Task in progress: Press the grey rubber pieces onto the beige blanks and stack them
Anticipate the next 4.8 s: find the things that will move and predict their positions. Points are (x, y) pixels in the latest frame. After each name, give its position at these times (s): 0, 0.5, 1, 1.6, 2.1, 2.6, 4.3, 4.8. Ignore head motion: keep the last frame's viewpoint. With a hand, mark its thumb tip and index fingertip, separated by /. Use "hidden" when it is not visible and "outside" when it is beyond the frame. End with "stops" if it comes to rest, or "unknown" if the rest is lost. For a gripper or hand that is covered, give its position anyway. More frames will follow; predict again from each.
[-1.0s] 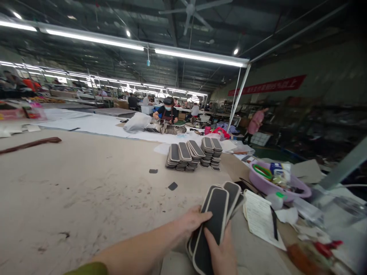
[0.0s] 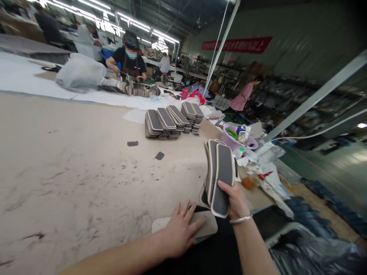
stack of grey-on-beige pads: (220, 177) (252, 204) (202, 185) (179, 193) (175, 192) (187, 179) (154, 114) (154, 117)
pile of beige blanks: (185, 227) (191, 198) (171, 193) (171, 193) (171, 193) (171, 193) hidden hidden
black rounded strip: hidden (217, 191) (215, 187) (213, 184) stops
left hand: (199, 249)/(206, 219) (207, 203)/(206, 191) (165, 166)/(168, 162) (166, 173)/(171, 169) (165, 172)/(169, 174) (154, 173)/(163, 158) (154, 110)/(155, 113) (154, 114)/(153, 117)
right hand: (219, 182)/(220, 173) (252, 211)/(251, 200) (205, 206)/(209, 178) (190, 211)/(191, 184) (188, 207)/(186, 184) (182, 186)/(193, 176) unknown

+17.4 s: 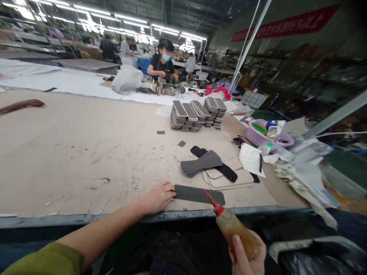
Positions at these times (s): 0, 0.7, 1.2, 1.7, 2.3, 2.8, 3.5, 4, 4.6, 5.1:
glue bottle with red nozzle: (234, 231) (204, 218) (211, 220) (219, 221) (198, 215) (192, 211) (197, 212) (216, 219) (236, 224) (196, 211)
left hand: (175, 198)/(178, 197) (197, 222)/(202, 212) unknown
right hand: (235, 237)/(249, 231) (202, 231)/(216, 224) unknown

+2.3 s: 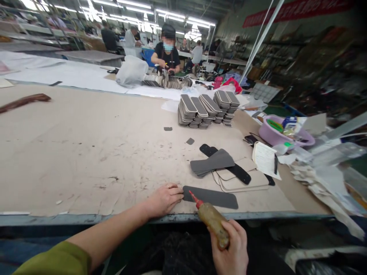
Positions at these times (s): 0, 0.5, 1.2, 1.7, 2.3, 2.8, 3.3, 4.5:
glue bottle with red nozzle: (212, 222) (204, 216) (210, 218) (231, 226) (254, 234) (210, 217) (215, 231) (251, 235)
right hand: (212, 229)/(223, 223) (211, 229)/(212, 220) (217, 230)/(218, 220) (234, 236)/(242, 229) (251, 239)/(268, 239) (212, 226)/(219, 217) (218, 240)/(226, 232) (252, 244)/(264, 241)

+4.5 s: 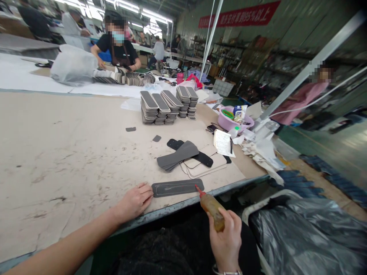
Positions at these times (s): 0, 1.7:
glue bottle with red nozzle: (211, 209) (221, 212)
right hand: (212, 216)/(220, 209) (221, 217)/(231, 213)

